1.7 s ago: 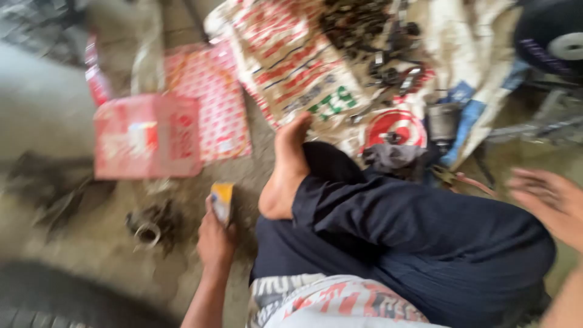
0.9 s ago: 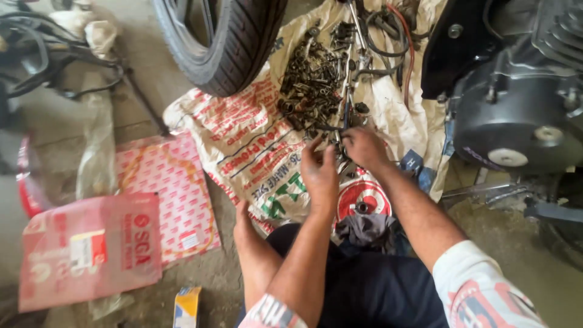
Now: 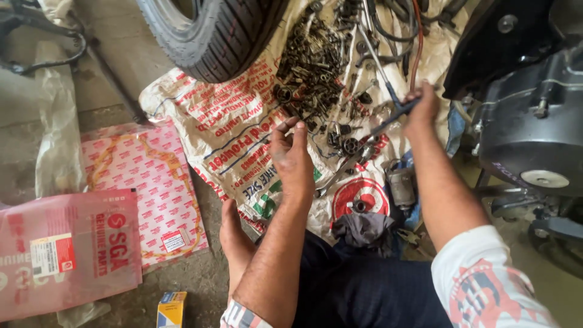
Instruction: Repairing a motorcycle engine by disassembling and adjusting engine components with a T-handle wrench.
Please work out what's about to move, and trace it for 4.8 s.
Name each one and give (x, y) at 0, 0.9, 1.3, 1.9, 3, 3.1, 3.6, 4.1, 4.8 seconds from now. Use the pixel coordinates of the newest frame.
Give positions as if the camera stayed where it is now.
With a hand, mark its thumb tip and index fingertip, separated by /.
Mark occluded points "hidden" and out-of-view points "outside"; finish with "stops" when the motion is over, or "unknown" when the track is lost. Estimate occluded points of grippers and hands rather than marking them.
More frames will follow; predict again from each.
thin T-wrench with blue handle: (383, 73) (324, 127) (259, 153) (265, 147) stops
long T-handle socket wrench with black grip: (370, 16) (370, 16) (370, 16) (392, 17) (396, 40) (385, 96) outside outside outside
left hand: (299, 125)/(296, 122) (299, 126)/(295, 120) (309, 129)/(305, 123) (321, 133)/(318, 129) (331, 130)/(319, 121) (329, 127)/(301, 111) (357, 321)/(360, 300) outside outside
right hand: (426, 80)/(421, 89) (379, 119)/(380, 125) (318, 135)/(317, 143) (397, 39)/(397, 38) (392, 87)/(389, 96) (391, 136)/(389, 147) outside outside outside

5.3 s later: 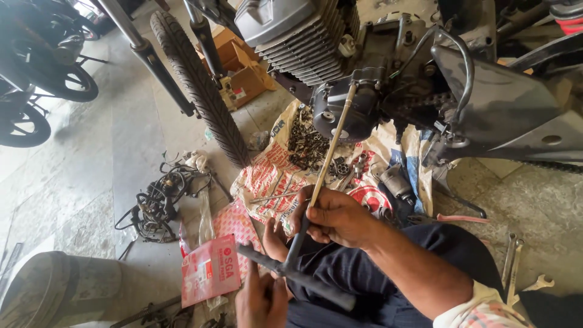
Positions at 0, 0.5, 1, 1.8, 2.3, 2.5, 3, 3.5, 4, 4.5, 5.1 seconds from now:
long T-handle socket wrench with black grip: (321, 180) (329, 183) (329, 185) (329, 171) (331, 176) (329, 182) (326, 186) (326, 187) (333, 185) (334, 192) (338, 200)
left hand: (283, 285)/(261, 257) (305, 285)/(310, 279) (272, 292)/(273, 255) (266, 258)/(287, 233) (247, 313)/(281, 273) (277, 278)/(289, 261) (296, 247)/(293, 230) (308, 277)/(315, 250) (318, 257)/(271, 228) (313, 265)/(281, 236) (326, 293)/(272, 275)
right hand: (312, 207)/(302, 201) (323, 193)/(314, 192) (330, 184)/(318, 182) (330, 172)/(320, 171) (335, 165)/(324, 161) (337, 167)/(324, 161) (335, 164)/(321, 160) (306, 228)/(298, 218) (320, 216)/(315, 208) (328, 210)/(320, 202) (333, 197)/(323, 195)

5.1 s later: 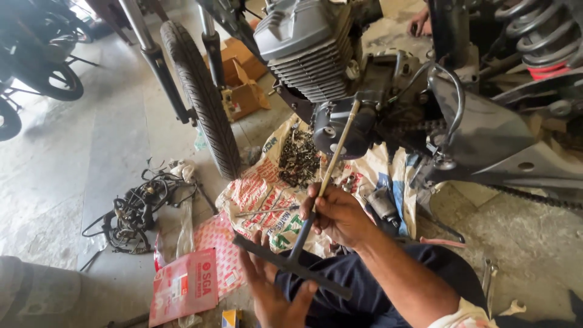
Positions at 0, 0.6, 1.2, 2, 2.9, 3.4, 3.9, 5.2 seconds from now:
long T-handle socket wrench with black grip: (324, 184) (325, 179) (326, 183) (319, 182) (314, 179) (315, 180) (333, 191) (338, 191)
left hand: (309, 285)/(260, 264) (297, 273)/(285, 274) (309, 260)/(257, 226) (253, 243)/(264, 238) (303, 262)/(304, 268) (298, 239)/(305, 237) (265, 260)/(305, 237) (302, 270)/(303, 237)
right hand: (321, 196)/(311, 194) (322, 194)/(312, 190) (328, 192)/(312, 185) (297, 291)/(290, 256) (307, 237)/(320, 263) (316, 207)/(319, 181) (342, 171)/(329, 156) (352, 167)/(335, 146)

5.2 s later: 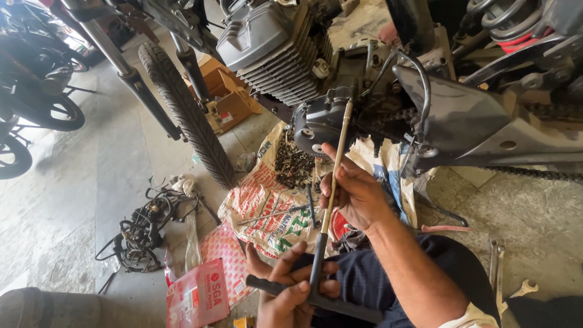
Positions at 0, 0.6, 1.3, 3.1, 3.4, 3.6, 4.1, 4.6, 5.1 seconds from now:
long T-handle socket wrench with black grip: (331, 197) (328, 192) (320, 194) (320, 193) (327, 190) (327, 184) (330, 196) (329, 188) (326, 194)
left hand: (302, 283)/(302, 247) (302, 279)/(247, 244) (262, 258)/(296, 242) unknown
right hand: (342, 170)/(323, 149) (334, 182)/(326, 150) (304, 244)/(297, 236) (312, 227)/(298, 208) (317, 245)/(308, 235) (321, 237)/(309, 225) (330, 234)/(313, 223) (324, 222)/(306, 211) (323, 213)/(311, 210)

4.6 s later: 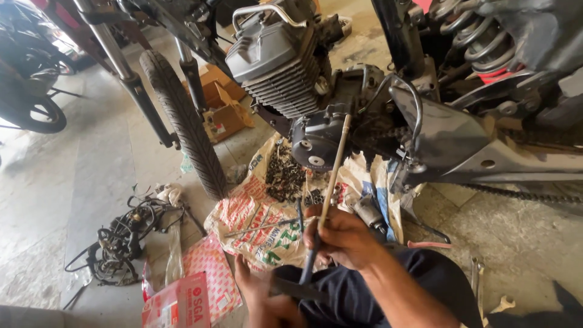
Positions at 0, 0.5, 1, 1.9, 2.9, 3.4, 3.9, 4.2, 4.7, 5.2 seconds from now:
long T-handle socket wrench with black grip: (327, 200) (326, 204) (331, 204) (332, 211) (341, 198) (339, 195) (359, 193) (335, 196) (301, 199) (287, 206)
left hand: (248, 262)/(246, 255) (282, 278)/(246, 263) (236, 317)/(239, 286) (341, 301)/(304, 264) (311, 295)/(322, 304) (377, 297)/(369, 303) (392, 288)/(374, 254) (331, 274)/(317, 257) (256, 275)/(259, 253) (237, 282)/(246, 260)
right hand: (324, 229)/(307, 218) (323, 221)/(312, 217) (332, 214)/(318, 208) (333, 290)/(306, 254) (321, 290)/(318, 297) unknown

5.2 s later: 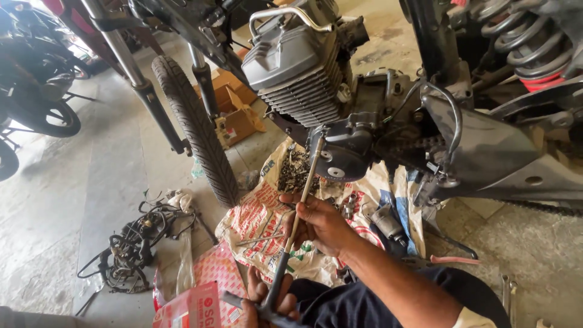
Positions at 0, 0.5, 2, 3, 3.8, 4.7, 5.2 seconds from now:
long T-handle socket wrench with black grip: (297, 219) (294, 212) (306, 212) (308, 211) (307, 202) (301, 223) (297, 217)
left hand: (245, 301)/(253, 275) (277, 321)/(263, 302) outside/(244, 312) (260, 316)/(272, 310) (265, 288)/(254, 268) (293, 295)/(234, 276) (202, 288)/(226, 281)
right hand: (301, 204)/(282, 199) (283, 256)/(269, 256) (299, 230)/(288, 226) (303, 220)/(289, 213) (306, 205)/(293, 198) (306, 214)/(294, 197) (309, 316)/(309, 294)

